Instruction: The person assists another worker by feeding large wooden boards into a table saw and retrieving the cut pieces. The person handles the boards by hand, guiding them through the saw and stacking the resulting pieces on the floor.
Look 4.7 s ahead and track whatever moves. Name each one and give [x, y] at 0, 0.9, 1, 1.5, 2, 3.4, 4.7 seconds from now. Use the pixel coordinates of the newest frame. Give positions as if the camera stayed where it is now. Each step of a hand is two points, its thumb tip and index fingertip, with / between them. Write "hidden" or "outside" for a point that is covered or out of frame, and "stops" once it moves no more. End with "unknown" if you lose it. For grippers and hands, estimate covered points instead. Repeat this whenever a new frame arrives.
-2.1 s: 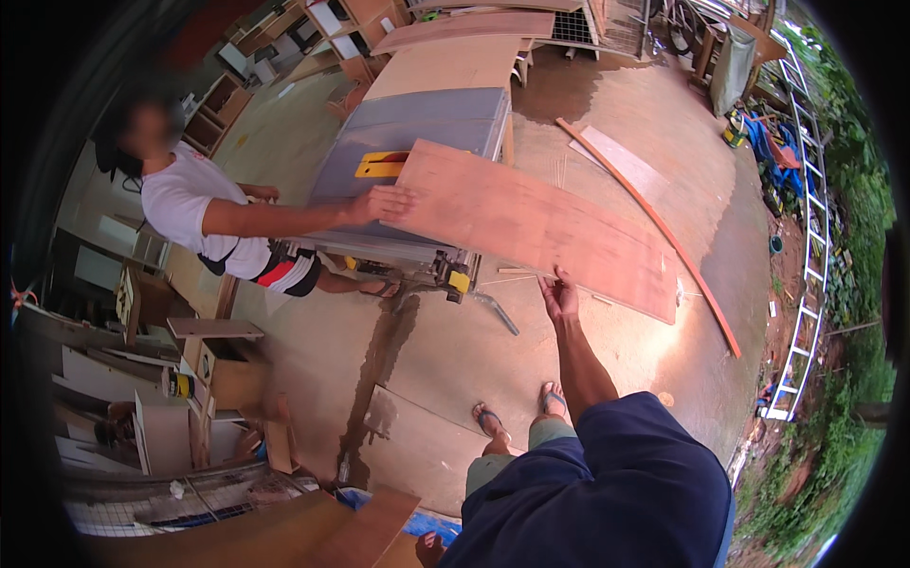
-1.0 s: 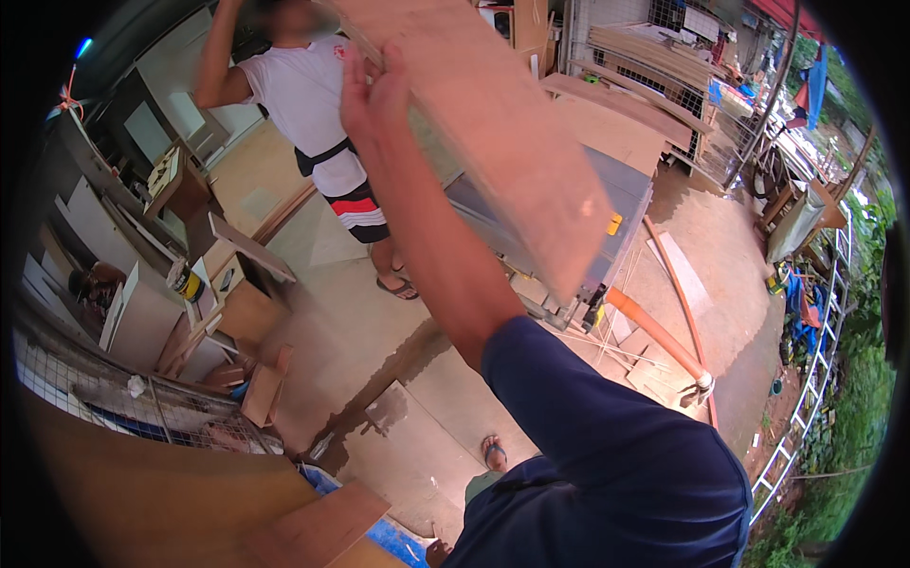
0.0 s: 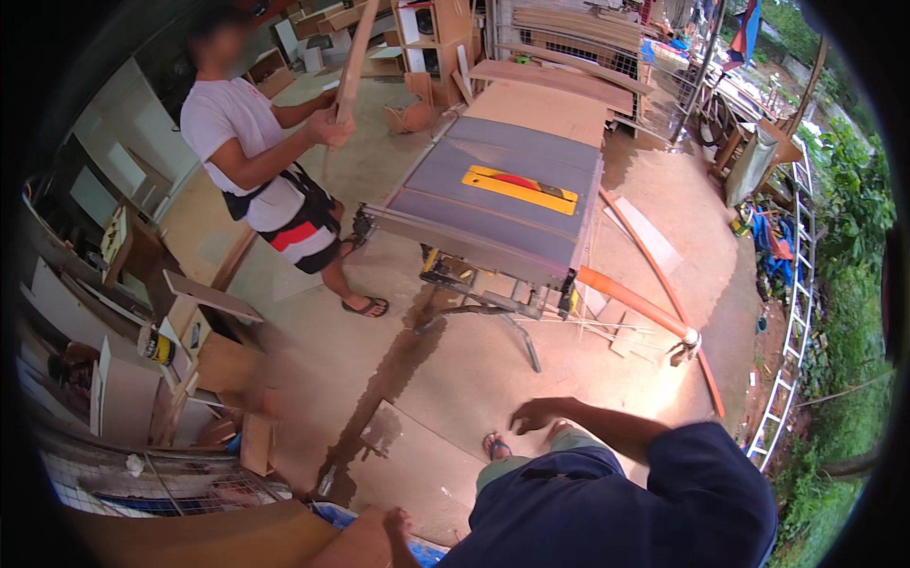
left hand: [402, 509]/[404, 511] [538, 355]/[526, 344] [547, 343]/[535, 331] [552, 308]/[544, 294] [522, 256]/[504, 249] [523, 258]/[488, 252] [521, 259]/[489, 253]
right hand: [517, 438]/[510, 430] [659, 410]/[655, 410] [667, 397]/[664, 396] [667, 412]/[664, 428] [655, 433]/[655, 442] [644, 423]/[643, 428] [647, 435]/[643, 441]

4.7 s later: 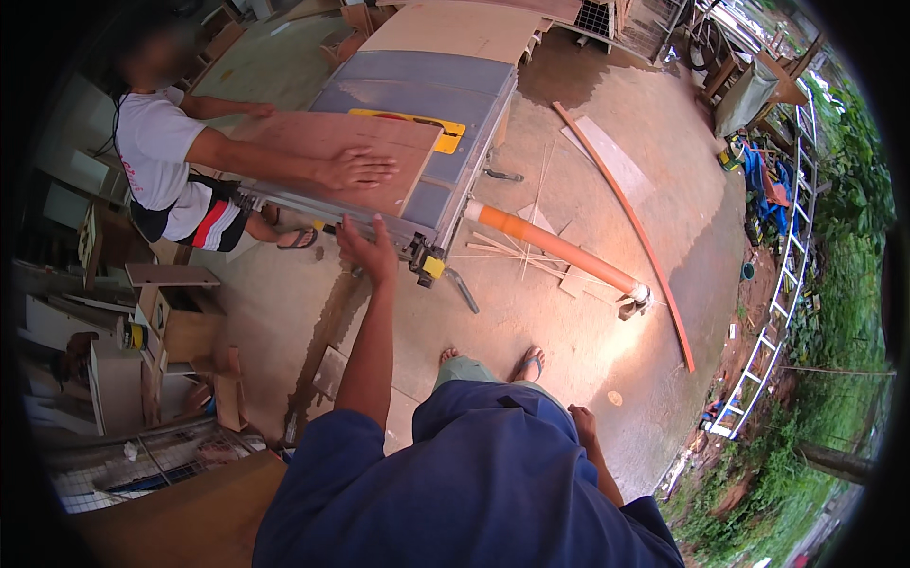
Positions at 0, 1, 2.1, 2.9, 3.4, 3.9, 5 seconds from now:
long reddish plywood board: [327, 153] [327, 153] [327, 153] [327, 153] [409, 172] [429, 174] [470, 187]
left hand: [378, 217]/[344, 216] [378, 219]/[345, 214] [440, 241]/[435, 224] [437, 240]/[429, 225] [434, 239]/[424, 207] [438, 239]/[429, 208] [439, 236]/[432, 216]
right hand: [571, 405]/[568, 410] [571, 397]/[568, 402] [574, 371]/[572, 375] [578, 316]/[570, 320] [520, 225]/[527, 226] [527, 228]/[540, 223] [559, 258]/[550, 254]

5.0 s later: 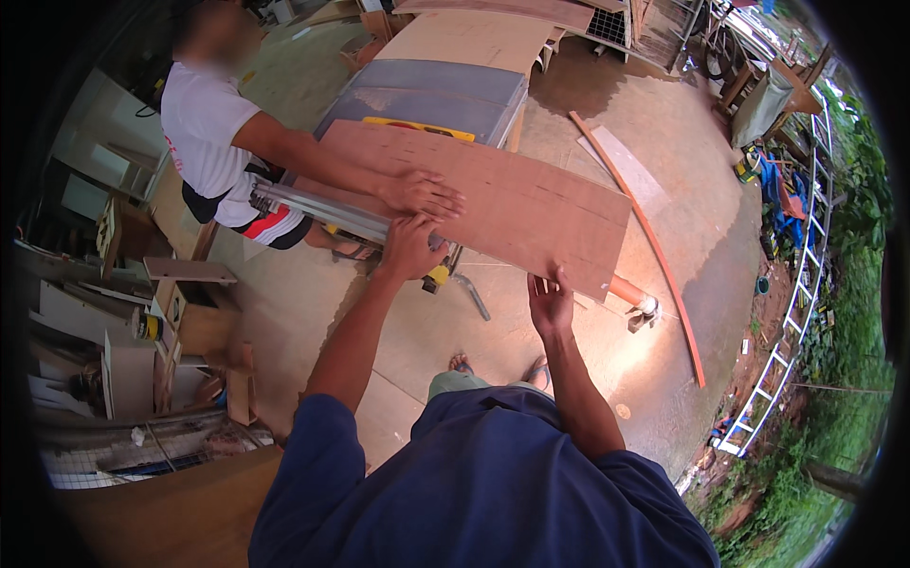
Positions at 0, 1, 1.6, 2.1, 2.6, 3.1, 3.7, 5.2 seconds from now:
long reddish plywood board: [469, 196] [476, 205] [504, 215] [514, 218] [523, 221] [528, 224] [547, 232] [618, 254]
left hand: [444, 244]/[438, 223] [443, 242]/[439, 222] [441, 244]/[438, 224] [442, 245]/[439, 218] [443, 244]/[430, 216] [442, 244]/[431, 217] [461, 248]/[449, 234] [524, 326]/[518, 313]
right hand: [562, 268]/[554, 264] [554, 258]/[546, 252] [567, 261]/[560, 255] [570, 262]/[561, 255] [571, 262]/[560, 255] [572, 262]/[562, 255] [581, 264]/[570, 256] [622, 311]/[620, 303]

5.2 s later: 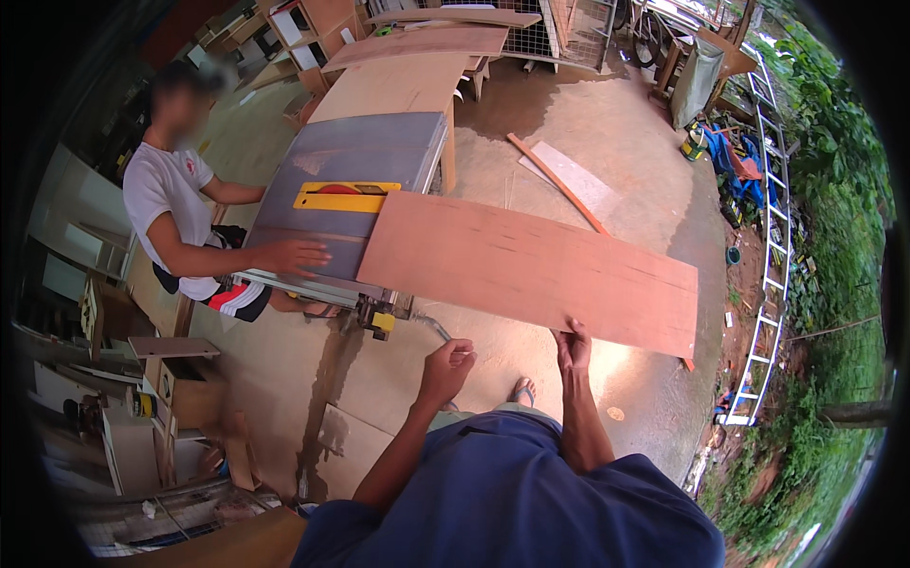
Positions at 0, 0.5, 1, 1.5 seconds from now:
long reddish plywood board: [537, 271] [586, 314] [596, 387] [531, 432]
left hand: [473, 356]/[467, 345] [468, 239]/[440, 217] [598, 383]/[585, 354] [549, 507]/[595, 466]
right hand: [574, 321]/[572, 314] [655, 409]/[651, 387] [637, 416]/[629, 391] [561, 408]/[536, 388]

